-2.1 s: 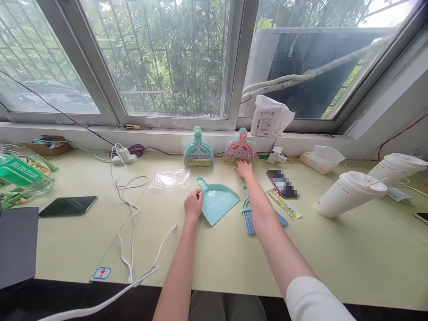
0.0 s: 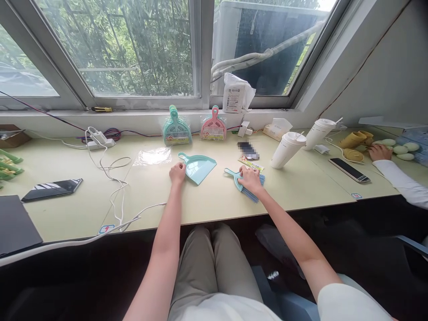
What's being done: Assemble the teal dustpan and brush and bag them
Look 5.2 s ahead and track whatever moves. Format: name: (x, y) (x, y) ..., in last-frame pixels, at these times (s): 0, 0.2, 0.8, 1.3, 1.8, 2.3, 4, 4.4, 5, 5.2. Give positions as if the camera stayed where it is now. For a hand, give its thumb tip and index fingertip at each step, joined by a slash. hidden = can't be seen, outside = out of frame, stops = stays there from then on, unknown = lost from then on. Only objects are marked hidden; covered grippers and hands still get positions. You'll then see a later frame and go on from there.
teal dustpan: (198, 168) (203, 165) (205, 165) (207, 166) (207, 167) (207, 166) (186, 157) (188, 158) (200, 159) (198, 160)
teal brush with blue bristles: (245, 184) (231, 171) (207, 166) (209, 166) (208, 167) (208, 166) (187, 157) (189, 158) (199, 156) (197, 156)
colorful label card: (251, 164) (251, 164) (251, 164) (251, 164) (251, 164) (251, 164) (213, 167) (223, 154) (202, 170) (200, 170)
left hand: (184, 164)/(185, 169) (192, 167)/(191, 172) (186, 169)/(191, 162) (186, 169)/(192, 164) (192, 169)/(198, 164) (190, 171)/(196, 169) (175, 156)/(181, 155) (184, 159)/(182, 155) (200, 166)/(196, 156) (197, 166)/(193, 157)
right hand: (241, 178)/(240, 173) (228, 164)/(229, 159) (200, 166)/(199, 163) (201, 167)/(200, 163) (202, 167)/(197, 160) (203, 166)/(196, 160) (212, 165)/(213, 159) (224, 152)/(224, 149) (202, 162)/(207, 153) (202, 163)/(208, 155)

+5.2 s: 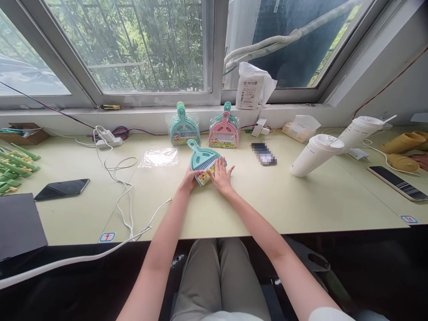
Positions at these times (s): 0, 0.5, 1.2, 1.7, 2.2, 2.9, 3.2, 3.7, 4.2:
teal dustpan: (205, 164) (205, 162) (215, 161) (216, 165) (210, 172) (203, 174) (206, 164) (211, 162) (212, 161)
teal brush with blue bristles: (204, 161) (203, 160) (214, 158) (214, 163) (208, 170) (201, 172) (204, 162) (209, 160) (211, 158)
colorful label card: (207, 175) (209, 169) (220, 167) (222, 169) (218, 176) (209, 178) (213, 170) (216, 168) (220, 167)
clear plastic bag: (159, 158) (159, 158) (164, 160) (178, 169) (189, 171) (188, 155) (184, 140) (186, 141) (198, 140)
left hand: (204, 171)/(201, 160) (202, 168)/(199, 161) (182, 170)/(178, 162) (168, 168)/(172, 166) (186, 166)/(186, 167) (185, 162)/(185, 160) (179, 157)/(158, 154) (181, 159)/(179, 152) (203, 166)/(205, 160)
right hand: (210, 168)/(217, 158) (214, 164)/(217, 161) (221, 164)/(221, 163) (223, 165)/(223, 164) (220, 170)/(218, 168) (211, 171)/(211, 169) (214, 166)/(214, 165) (219, 165)/(218, 162) (222, 164)/(220, 161)

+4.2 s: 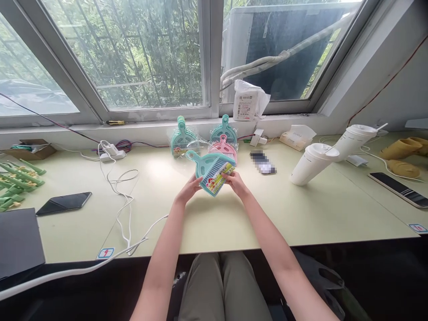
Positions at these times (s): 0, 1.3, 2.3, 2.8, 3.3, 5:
teal dustpan: (213, 171) (215, 163) (212, 166) (194, 186) (203, 173) (188, 198)
teal brush with blue bristles: (211, 169) (214, 161) (211, 163) (193, 184) (201, 170) (186, 196)
colorful label card: (220, 177) (219, 174) (215, 174) (202, 192) (208, 181) (197, 202)
clear plastic bag: (199, 152) (213, 157) (210, 161) (194, 186) (202, 173) (190, 200)
right hand: (222, 174)/(221, 171) (220, 171)/(222, 170) (219, 173)/(219, 170) (206, 189)/(204, 182) (211, 180)/(210, 175) (201, 198)/(199, 185)

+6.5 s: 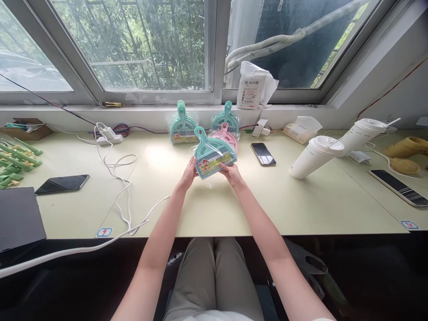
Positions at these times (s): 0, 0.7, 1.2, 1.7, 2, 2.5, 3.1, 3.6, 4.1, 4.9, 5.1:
teal dustpan: (213, 155) (215, 154) (199, 152) (205, 158) (209, 160) (210, 159) (210, 156) (205, 159) (176, 162) (170, 162) (170, 162)
teal brush with blue bristles: (211, 152) (214, 151) (197, 151) (204, 156) (207, 157) (209, 157) (210, 153) (205, 156) (176, 160) (169, 160) (169, 160)
colorful label card: (216, 163) (218, 163) (203, 159) (208, 164) (211, 166) (211, 168) (211, 164) (204, 167) (177, 168) (170, 168) (170, 168)
clear plastic bag: (213, 158) (216, 156) (200, 154) (206, 159) (209, 162) (210, 161) (210, 157) (205, 161) (176, 162) (170, 163) (170, 163)
bagged pink dustpan set: (225, 140) (225, 140) (225, 140) (225, 140) (225, 140) (225, 140) (225, 140) (225, 140) (225, 140) (220, 148) (220, 160)
left hand: (197, 157)/(200, 155) (206, 166)/(206, 160) (192, 163)/(191, 157) (196, 167)/(197, 164) (199, 169)/(201, 165) (201, 168)/(201, 163) (201, 165)/(199, 163) (193, 166)/(192, 161) (163, 168)/(160, 165) (193, 165)/(196, 157) (209, 176)/(214, 164)
right hand: (219, 163)/(220, 160) (221, 162)/(221, 158) (231, 161)/(231, 152) (225, 159)/(225, 160) (226, 159)/(229, 161) (225, 162)/(227, 156) (225, 162)/(226, 156) (213, 170)/(216, 160) (222, 168)/(218, 162) (231, 160)/(228, 161) (233, 172)/(230, 172)

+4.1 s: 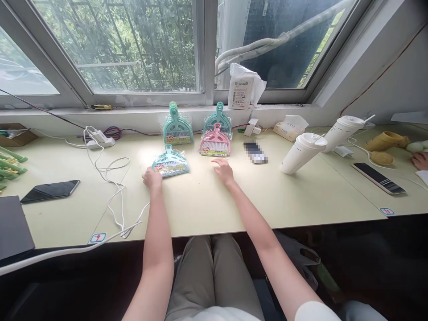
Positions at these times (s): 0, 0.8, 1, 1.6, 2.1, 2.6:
bagged pink dustpan set: (215, 143) (212, 148) (211, 159) (215, 168) stops
left hand: (157, 170)/(154, 167) (187, 166)/(190, 157) (204, 176)/(208, 164) (207, 175)/(207, 177) (207, 170)/(207, 172) (210, 171)/(210, 173)
right hand: (216, 167)/(212, 162) (225, 160)/(222, 161) (227, 170)/(223, 171) (232, 177)/(229, 176) (235, 173)/(234, 174) (239, 172)/(239, 176)

